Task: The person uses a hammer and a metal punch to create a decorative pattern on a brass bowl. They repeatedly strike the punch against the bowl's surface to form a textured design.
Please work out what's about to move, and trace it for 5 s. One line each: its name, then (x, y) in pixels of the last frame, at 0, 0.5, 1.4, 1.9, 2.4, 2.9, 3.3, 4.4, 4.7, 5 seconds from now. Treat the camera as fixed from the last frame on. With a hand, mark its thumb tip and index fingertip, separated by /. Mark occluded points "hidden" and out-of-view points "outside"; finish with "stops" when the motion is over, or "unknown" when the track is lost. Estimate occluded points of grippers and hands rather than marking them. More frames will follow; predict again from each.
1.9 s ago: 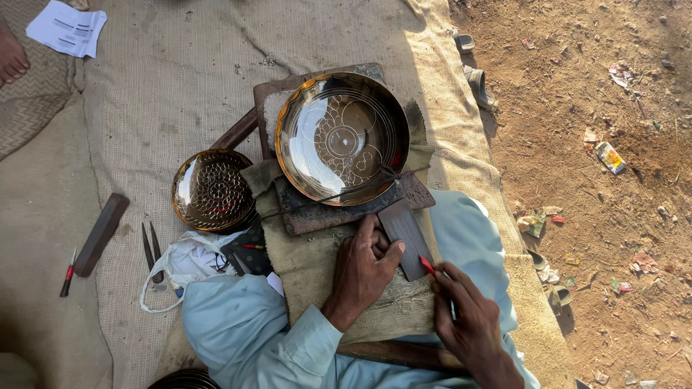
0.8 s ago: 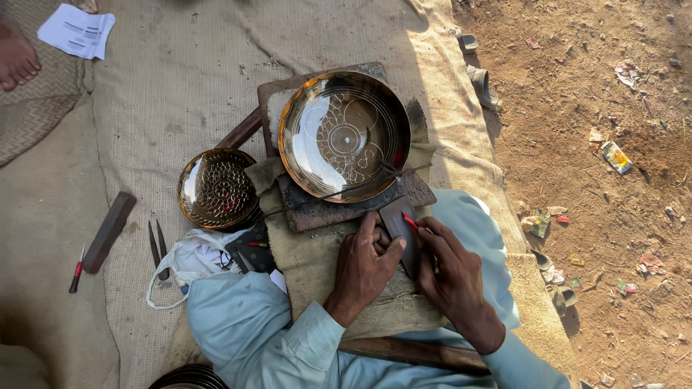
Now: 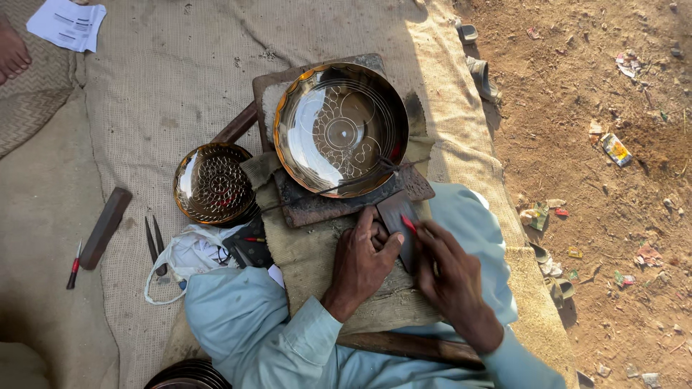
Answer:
engraved brass bowl: (341, 130) (341, 130) (341, 130) (341, 130) (341, 130) (341, 130) (341, 130) (341, 130) (341, 134) (343, 176)
red-tipped metal punch: (414, 230) (431, 248) (421, 253) (432, 272) (424, 249) (410, 224) (410, 223) (444, 170) (419, 124) (409, 168)
thin dark cord with orange end: (355, 179) (355, 179) (355, 179) (355, 179) (355, 179) (355, 179) (355, 179) (355, 179) (355, 179) (371, 188)
left hand: (399, 235)/(386, 212) (396, 236)/(385, 220) (395, 238)/(382, 227) (394, 237)/(382, 226) (394, 238)/(385, 217) (394, 237)/(384, 221) (393, 237)/(382, 219) (171, 321)/(172, 304) (162, 294)/(153, 284) (290, 233)/(273, 201)
right hand: (426, 255)/(422, 232) (439, 265)/(439, 247) (427, 282)/(426, 252) (433, 286)/(431, 260) (429, 278)/(426, 250) (419, 261)/(417, 235) (419, 259)/(417, 235) (424, 180)/(427, 177) (393, 135)/(401, 139) (392, 182)/(391, 191)

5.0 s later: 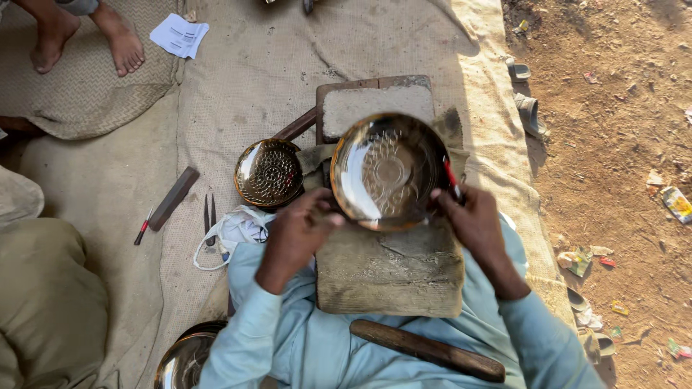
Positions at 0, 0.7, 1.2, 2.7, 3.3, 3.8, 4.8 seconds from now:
engraved brass bowl: (390, 172) (403, 219) (403, 219) (389, 224) stops
red-tipped metal punch: (453, 180) (498, 203) (532, 207) (422, 267) (320, 224) (358, 160) (374, 212)
wooden hammer stick: (427, 350) (427, 350) (427, 350) (427, 350) (427, 350) (427, 350) (410, 336)
thin dark cord with orange end: (410, 192) (437, 210) (457, 172) (401, 185) stops
left hand: (337, 223)/(327, 194) (319, 210)/(309, 209) (301, 161)/(292, 171) (351, 256)/(354, 220) (325, 221)/(320, 223) (349, 175)/(347, 170) (382, 244)/(379, 213)
right hand: (435, 191)/(433, 200) (506, 205)/(520, 215) (513, 218)/(510, 225) (432, 285)/(427, 227) (439, 238)/(444, 248) (463, 196)/(464, 194) (415, 365)/(412, 326)

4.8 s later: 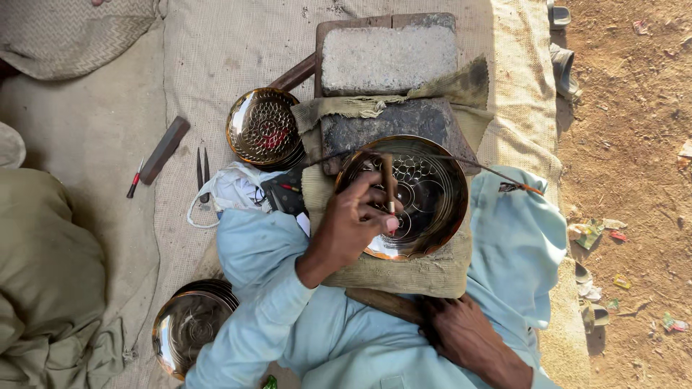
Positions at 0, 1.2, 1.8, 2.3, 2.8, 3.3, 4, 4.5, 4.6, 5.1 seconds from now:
red-tipped metal punch: (389, 184) (428, 202) (381, 200) (379, 211) (385, 203) (416, 199) (442, 216) (454, 206) (451, 189) (454, 212)
wooden hammer stick: (416, 311) (519, 192) (430, 155) (410, 168) (415, 161) (492, 171) (533, 260) (518, 301) (527, 291) (583, 256)
left hand: (396, 223)/(395, 185) (408, 220)/(435, 186) (388, 216)/(376, 186) (392, 214)/(376, 203) (394, 212)/(378, 182) (408, 218)/(416, 179) (423, 229)/(457, 202) (428, 221)/(479, 197) (426, 206)/(476, 169) (424, 216)/(482, 202)
right hand: (418, 332)/(418, 295) (538, 230)/(548, 199) (506, 170)/(486, 146) (452, 187)/(436, 141) (479, 166)/(469, 143) (525, 224)/(535, 203) (510, 294)/(537, 281) (497, 328)/(523, 310) (504, 318)/(532, 304) (516, 280)/(541, 275)

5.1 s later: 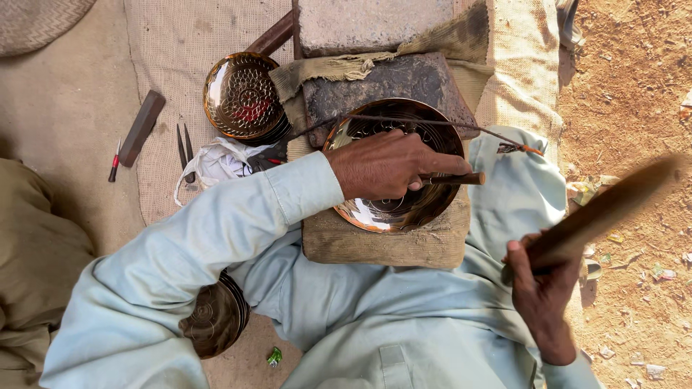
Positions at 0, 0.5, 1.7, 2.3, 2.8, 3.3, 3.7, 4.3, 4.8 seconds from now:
red-tipped metal punch: (452, 179) (444, 169) (388, 159) (453, 178) (451, 186) (428, 151) (385, 144) (400, 151) (424, 154)
wooden hammer stick: (589, 221) (512, 179) (440, 133) (517, 225) (539, 241) (498, 146) (444, 113) (443, 120) (501, 161)
left hand: (420, 185)/(484, 168) (410, 181)/(458, 153) (394, 172)/(384, 131) (416, 175)/(463, 165) (415, 187)/(466, 176) (404, 171)/(434, 136) (387, 169)/(380, 131) (398, 172)/(396, 126) (405, 171)/(435, 131)
right hand: (515, 245)/(541, 239) (511, 218)/(535, 190) (518, 161)/(512, 135) (487, 251)/(517, 241) (478, 268)/(507, 254) (523, 206)/(544, 170) (516, 149)/(509, 103) (509, 163)/(505, 113) (520, 216)/(543, 178)

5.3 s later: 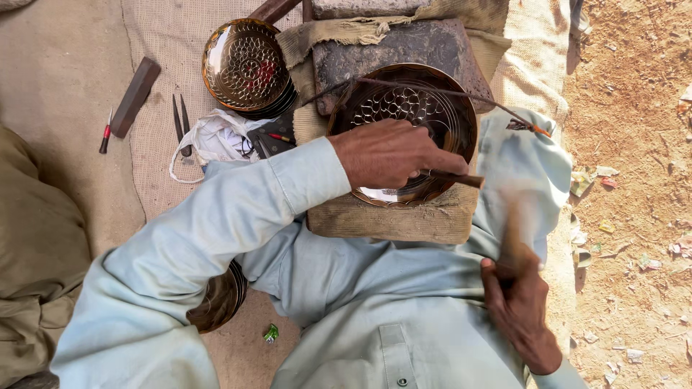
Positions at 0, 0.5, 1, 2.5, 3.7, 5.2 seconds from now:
red-tipped metal punch: (452, 177) (374, 126) (383, 122) (423, 118) (358, 134) (441, 174)
wooden hammer stick: (512, 240) (511, 127) (442, 90) (525, 189) (409, 88) (534, 237)
left hand: (414, 160)/(474, 168) (391, 144)/(370, 110) (392, 141)/(376, 103) (406, 144)/(428, 92) (372, 154)/(346, 115) (408, 168)/(465, 156)
right hand: (485, 264)/(515, 245) (516, 169)/(540, 127) (523, 123)/(510, 64) (505, 221)/(538, 197) (502, 99)/(482, 48) (493, 248)/(527, 228)

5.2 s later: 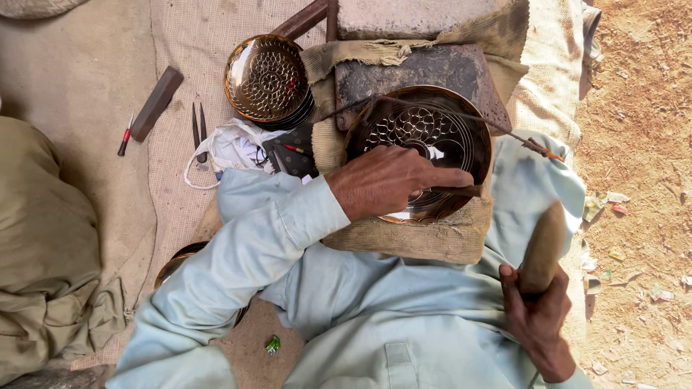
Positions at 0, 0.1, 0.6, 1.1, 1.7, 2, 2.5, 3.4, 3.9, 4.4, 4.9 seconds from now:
red-tipped metal punch: (454, 190) (454, 188) (384, 142) (364, 154) (350, 160) (368, 161) (410, 146) (455, 194) (453, 182) (364, 159) (364, 155)
wooden hammer stick: (541, 257) (515, 234) (513, 117) (424, 106) (377, 113) (414, 118) (504, 116) (508, 273) (511, 238) (501, 142) (400, 77)
left hand: (421, 182)/(478, 174) (419, 180)/(464, 174) (393, 169)/(380, 125) (380, 166)/(355, 138) (378, 170)/(344, 156) (384, 168)/(359, 146) (398, 173)/(407, 127) (424, 200)/(483, 184) (418, 185)/(469, 169) (388, 174)/(361, 145) (387, 175)/(352, 139)
right hand: (499, 266)/(533, 248) (502, 260)/(533, 242) (534, 162)/(550, 125) (509, 113)/(491, 81) (474, 110)/(458, 75) (494, 109)/(463, 70) (530, 183)/(550, 149) (479, 300)/(503, 288) (499, 280)/(522, 256) (519, 179)/(539, 144) (500, 114)/(504, 82)

